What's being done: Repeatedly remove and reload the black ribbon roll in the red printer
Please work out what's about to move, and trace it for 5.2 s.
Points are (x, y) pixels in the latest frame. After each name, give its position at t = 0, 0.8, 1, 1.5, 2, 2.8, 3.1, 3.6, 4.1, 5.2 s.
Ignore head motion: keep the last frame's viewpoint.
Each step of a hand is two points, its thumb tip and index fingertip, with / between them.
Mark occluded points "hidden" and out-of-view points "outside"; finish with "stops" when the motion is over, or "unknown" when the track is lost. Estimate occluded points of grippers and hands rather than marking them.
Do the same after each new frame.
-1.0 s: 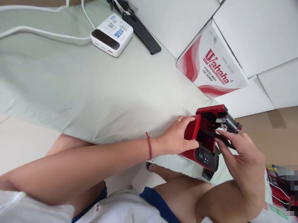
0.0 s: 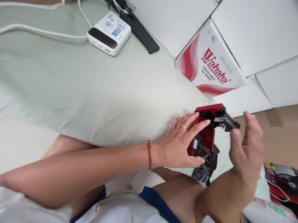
black ribbon roll with white core: (201, 150) (212, 158) (208, 158) (207, 165) (202, 140) (217, 146) (197, 166) stops
black ribbon roll with white core: (207, 174) (207, 174) (207, 174) (207, 174) (207, 174) (207, 174) (207, 174) (216, 149) (233, 181) (203, 150)
red printer's hinged lid: (218, 115) (210, 129) (209, 129) (219, 115) stops
left hand: (203, 161)/(210, 122) (206, 155)/(215, 126) (196, 142)/(212, 125) (196, 142)/(203, 110) (195, 143)/(202, 118) (195, 144)/(200, 123) (194, 144)/(200, 123) (195, 144)/(200, 125) (194, 144)/(200, 126) (195, 144)/(199, 121)

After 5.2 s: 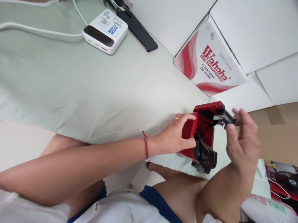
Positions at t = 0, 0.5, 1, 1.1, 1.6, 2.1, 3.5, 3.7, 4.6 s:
black ribbon roll with white core: (202, 149) (214, 157) (217, 157) (215, 158) (205, 162) (205, 162) (211, 134) (227, 147) (216, 142)
red printer's hinged lid: (217, 113) (208, 125) (208, 125) (207, 126) (208, 127) (209, 124) (217, 113) stops
left hand: (194, 142)/(198, 120) (195, 136)/(205, 134) (193, 140)/(205, 131) (193, 140)/(206, 122) (193, 142)/(204, 110) (193, 144)/(206, 111) (195, 140)/(200, 119) stops
right hand: (230, 131)/(241, 112) (218, 149)/(208, 142) (218, 144)/(210, 140) (220, 147)/(212, 143) (211, 148)/(203, 141) (215, 137)/(210, 133) (215, 140)/(214, 133) (228, 149)/(226, 142) (205, 140)/(203, 132)

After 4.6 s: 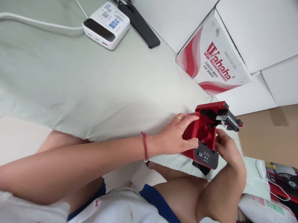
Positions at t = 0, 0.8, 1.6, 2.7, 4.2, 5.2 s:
black ribbon roll with white core: hidden (207, 138) (204, 147) (204, 147) (204, 147) (203, 138)
black ribbon roll with white core: (217, 142) hidden (204, 171) stops
red printer's hinged lid: (220, 113) (220, 113) (218, 113) (209, 125) (220, 112) (220, 112)
left hand: (196, 140)/(201, 120) (196, 140)/(200, 120) (195, 139)/(201, 120) (203, 165)/(213, 167) (198, 143)/(200, 108) (195, 142)/(200, 121)
right hand: (206, 140)/(204, 132) (211, 143)/(208, 133) (206, 142)/(204, 128) (218, 149)/(211, 140) (211, 153)/(201, 146) (199, 134)/(197, 128)

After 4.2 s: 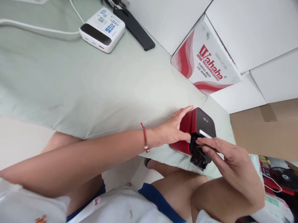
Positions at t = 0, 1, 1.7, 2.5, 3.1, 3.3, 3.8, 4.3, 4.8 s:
black ribbon roll with white core: (199, 157) (198, 135) (215, 138) hidden hidden (197, 159) hidden hidden hidden
black ribbon roll with white core: (200, 164) (200, 164) (200, 164) (200, 164) (217, 150) (233, 173) (198, 132) (201, 147) (213, 154)
red printer's hinged lid: (205, 123) (205, 123) (205, 123) (205, 123) (205, 123) (205, 123) (205, 123) (213, 110) (204, 123)
left hand: (194, 139)/(195, 106) (191, 138)/(196, 118) (191, 138)/(196, 121) (191, 138)/(196, 122) (191, 138)/(196, 123) (191, 138)/(196, 123) (190, 137)/(195, 121) (191, 137)/(194, 118) (195, 127)/(201, 132)
right hand: (205, 148)/(197, 142) (195, 132)/(193, 126) (215, 140)/(213, 134) (209, 137)/(210, 129) (213, 155)/(209, 150) (241, 183)/(227, 173) (198, 130)/(194, 123) (223, 126)/(232, 108) (213, 146)/(206, 137)

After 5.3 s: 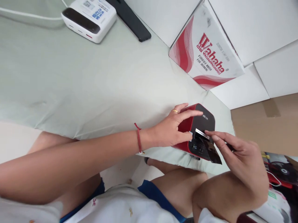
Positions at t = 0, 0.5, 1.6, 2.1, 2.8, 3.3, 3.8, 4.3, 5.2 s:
black ribbon roll with white core: hidden hidden hidden hidden (254, 160) (208, 145) (208, 153) (206, 153) (203, 153)
black ribbon roll with white core: (213, 151) (202, 155) (232, 137) (198, 161) stops
red printer's hinged lid: (204, 120) (213, 106) (213, 106) (213, 106) (213, 106) (213, 106) (213, 106) (205, 119) (212, 106)
left hand: (188, 137)/(203, 116) (189, 137)/(201, 105) (190, 136)/(193, 113) (192, 135)/(194, 112) (193, 134)/(194, 113) (196, 141)/(207, 137) (198, 153)/(201, 161) (201, 157)/(206, 165) (189, 135)/(209, 109)
right hand: (214, 139)/(206, 137) (212, 151)/(202, 144) (231, 143)/(233, 132) (215, 136)/(215, 132) (248, 161)/(246, 151) (199, 133)/(194, 124) (257, 118)/(256, 106) (217, 146)/(208, 145) (212, 152)/(203, 147)

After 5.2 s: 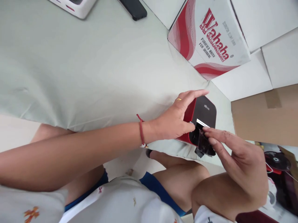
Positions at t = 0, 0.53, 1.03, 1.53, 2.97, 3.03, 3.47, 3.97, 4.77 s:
black ribbon roll with white core: (203, 142) (203, 142) (199, 121) (220, 124) hidden hidden hidden hidden (190, 152)
black ribbon roll with white core: (198, 150) (198, 150) (198, 150) (198, 150) (206, 117) (206, 116) (202, 143) (199, 152) (212, 139)
left hand: (189, 125)/(212, 97) (189, 126)/(203, 93) (189, 126)/(197, 109) (189, 125)/(197, 109) (190, 125)/(196, 109) (190, 125)/(196, 109) (190, 140)/(205, 139) (196, 143)/(199, 148) (192, 122)/(211, 113)
right hand: (212, 142)/(203, 136) (211, 136)/(204, 131) (197, 120)/(194, 113) (221, 124)/(221, 120) unknown

